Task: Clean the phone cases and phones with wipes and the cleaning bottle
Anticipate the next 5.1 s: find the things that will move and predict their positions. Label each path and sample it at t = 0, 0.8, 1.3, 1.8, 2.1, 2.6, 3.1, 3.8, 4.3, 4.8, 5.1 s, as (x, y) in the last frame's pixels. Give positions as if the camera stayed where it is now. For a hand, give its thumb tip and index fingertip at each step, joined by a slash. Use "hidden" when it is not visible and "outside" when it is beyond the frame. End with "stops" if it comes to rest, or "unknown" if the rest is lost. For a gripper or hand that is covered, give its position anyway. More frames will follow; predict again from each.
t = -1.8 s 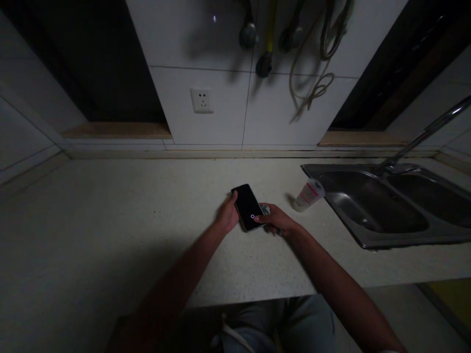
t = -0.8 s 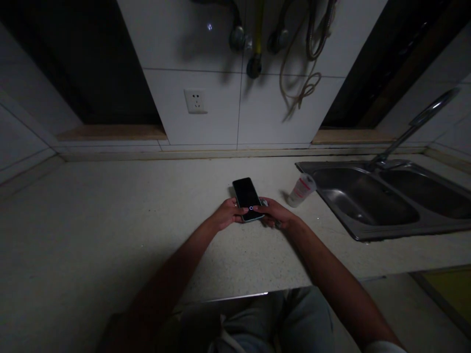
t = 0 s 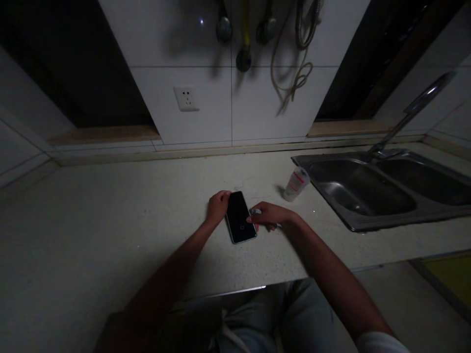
white smartphone with black screen: (240, 217) (240, 217) (240, 217) (240, 217) (240, 217) (240, 217) (240, 217) (234, 206) (229, 209) stops
left hand: (229, 192)/(234, 196) (229, 193)/(232, 197) (230, 193)/(232, 197) (219, 198)/(222, 201) (225, 203)/(227, 207) (227, 202)/(229, 206) (230, 208)/(228, 201) (230, 205)/(225, 193) (226, 196)/(238, 197) (228, 196)/(239, 204) (226, 194)/(238, 199)
right hand: (247, 222)/(256, 226) (261, 186)/(260, 187) (245, 205)/(253, 213) (254, 202)/(260, 213) (253, 206)/(259, 214) (254, 205)/(259, 214) (248, 209)/(249, 215) (239, 208)/(241, 202) (252, 190)/(248, 201) (248, 197)/(247, 205) (247, 200)/(245, 207)

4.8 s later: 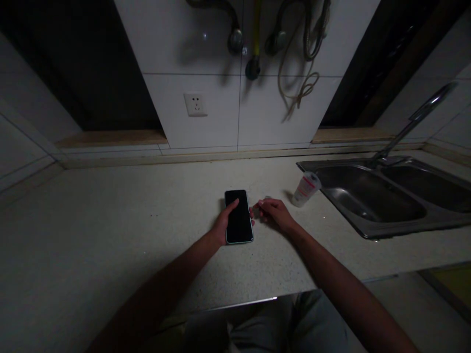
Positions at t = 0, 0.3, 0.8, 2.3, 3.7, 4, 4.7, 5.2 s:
white smartphone with black screen: (238, 216) (238, 216) (238, 215) (240, 206) (245, 204) (243, 204) (243, 204) (236, 206)
blue phone case: hidden hidden hidden hidden (249, 200) (246, 201) (244, 202) (237, 204)
left hand: (237, 200)/(248, 209) (234, 199)/(247, 204) (220, 195)/(246, 204) (236, 197)/(235, 203) (255, 213)/(242, 195) unknown
right hand: (258, 201)/(256, 210) (257, 205)/(254, 212) (256, 206)/(253, 213) (257, 208)/(251, 215) (256, 215)/(252, 211) (253, 222)/(249, 219) (253, 222)/(246, 218) (248, 221)/(245, 215)

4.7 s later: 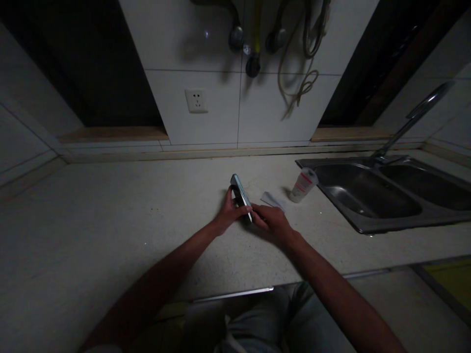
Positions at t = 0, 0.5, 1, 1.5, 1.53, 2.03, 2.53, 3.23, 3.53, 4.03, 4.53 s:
white smartphone with black screen: (241, 198) (237, 200) (237, 204) (238, 206) (238, 206) (248, 215) (233, 203) (228, 200) stops
blue phone case: (243, 196) (241, 198) (240, 201) (242, 202) (242, 202) (260, 198) (266, 196) (255, 209) stops
left hand: (251, 207)/(235, 185) (244, 212)/(241, 194) (235, 207)/(241, 201) (233, 209)/(244, 202) (233, 209)/(244, 202) (238, 220)/(251, 205) (235, 191)/(237, 194) (236, 208)/(223, 190) (235, 207)/(222, 191) (231, 204)/(220, 194) (229, 203)/(218, 195)
right hand: (251, 215)/(245, 212) (246, 215)/(244, 209) (246, 217)/(243, 203) (250, 218)/(241, 208) (250, 218)/(242, 208) (266, 202)/(263, 197) (280, 193)/(280, 188) (264, 206)/(264, 205) (260, 213)/(257, 203) (259, 214)/(256, 207) (258, 217)/(253, 212)

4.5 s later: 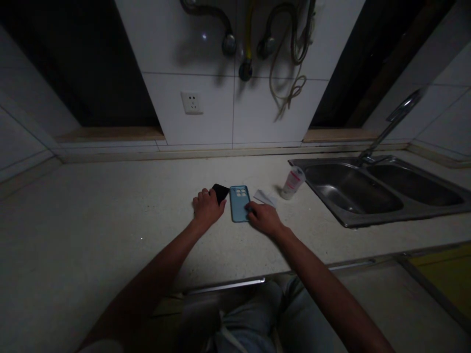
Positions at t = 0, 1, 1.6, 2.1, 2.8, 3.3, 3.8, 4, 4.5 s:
cleaning bottle with pink label: (293, 182) (293, 182) (293, 182) (288, 183) (257, 202) (258, 208) stops
left hand: (223, 200)/(212, 193) (224, 200)/(211, 195) (223, 194)/(222, 189) (231, 200)/(235, 198) (249, 218)/(246, 201) (262, 228)/(256, 210) (260, 237)/(257, 214) (258, 238)/(258, 214) (258, 245)/(262, 215)
right hand: (250, 213)/(246, 209) (251, 213)/(246, 211) (299, 188)/(312, 183) (282, 185)/(287, 187) (264, 200)/(259, 200) (266, 201)/(258, 204) (262, 203)/(259, 213) (262, 203)/(259, 211) (265, 198)/(260, 206)

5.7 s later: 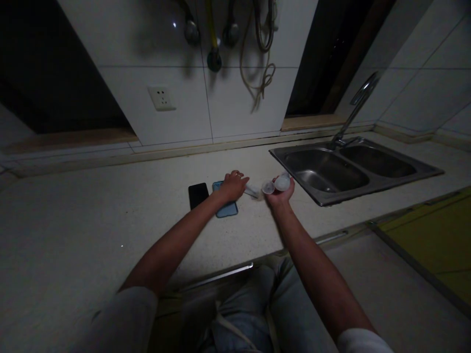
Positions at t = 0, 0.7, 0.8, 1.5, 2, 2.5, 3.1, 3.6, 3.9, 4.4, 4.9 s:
cleaning bottle with pink label: (281, 183) (278, 183) (278, 183) (278, 183) (275, 181) (260, 178) (255, 184) (259, 181) (260, 180) (262, 181) (253, 185)
white wipe: (251, 190) (239, 199) (226, 203) (230, 213) (236, 206) (235, 200) (240, 202) (240, 202) (238, 204) (230, 218) (232, 215)
left hand: (245, 189)/(251, 183) (235, 186)/(231, 189) (227, 189)/(226, 192) (229, 196)/(228, 201) (223, 194)/(235, 196) (225, 196)/(233, 193) (228, 195)/(238, 193) (228, 195)/(239, 193) (229, 197)/(238, 196) (231, 201)/(227, 203) (229, 198)/(230, 196)
right hand: (291, 177)/(284, 177) (287, 176)/(281, 176) (287, 176)/(280, 176) (287, 176)/(280, 175) (285, 172)/(277, 173) (262, 176)/(262, 173) (250, 182)/(254, 181) (257, 178)/(258, 178) (268, 173)/(260, 174) (275, 169)/(261, 174) (248, 183)/(252, 180)

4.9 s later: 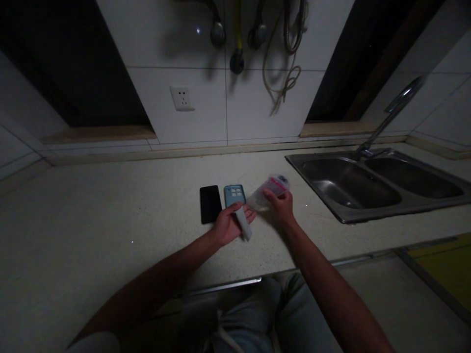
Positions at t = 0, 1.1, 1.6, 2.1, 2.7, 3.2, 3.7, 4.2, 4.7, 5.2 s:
blue phone case: (234, 196) (234, 196) (234, 196) (234, 196) (234, 196) (235, 205) (239, 230) (242, 230) (249, 231) (241, 223)
cleaning bottle with pink label: (269, 192) (293, 181) stops
white wipe: (244, 223) (249, 227) (251, 221) (239, 213) (248, 216) (257, 203) (252, 207) (252, 207) (253, 208) (267, 198)
left hand: (242, 204)/(243, 202) (248, 207)/(253, 210) (246, 206)/(244, 210) (242, 202)/(245, 195) (239, 199)/(239, 203) (232, 206)/(227, 211) (239, 202)/(234, 201) (236, 217)/(240, 209) (249, 215)/(248, 213) (237, 203)/(249, 204)
right hand: (263, 190)/(267, 187) (283, 180)/(290, 178) (293, 180)/(307, 177) (246, 207)/(244, 192) (245, 213)/(249, 213) (258, 196)/(261, 199) (253, 198)/(256, 201) (251, 199)/(254, 201) (251, 200)/(254, 203) (272, 188)/(270, 190)

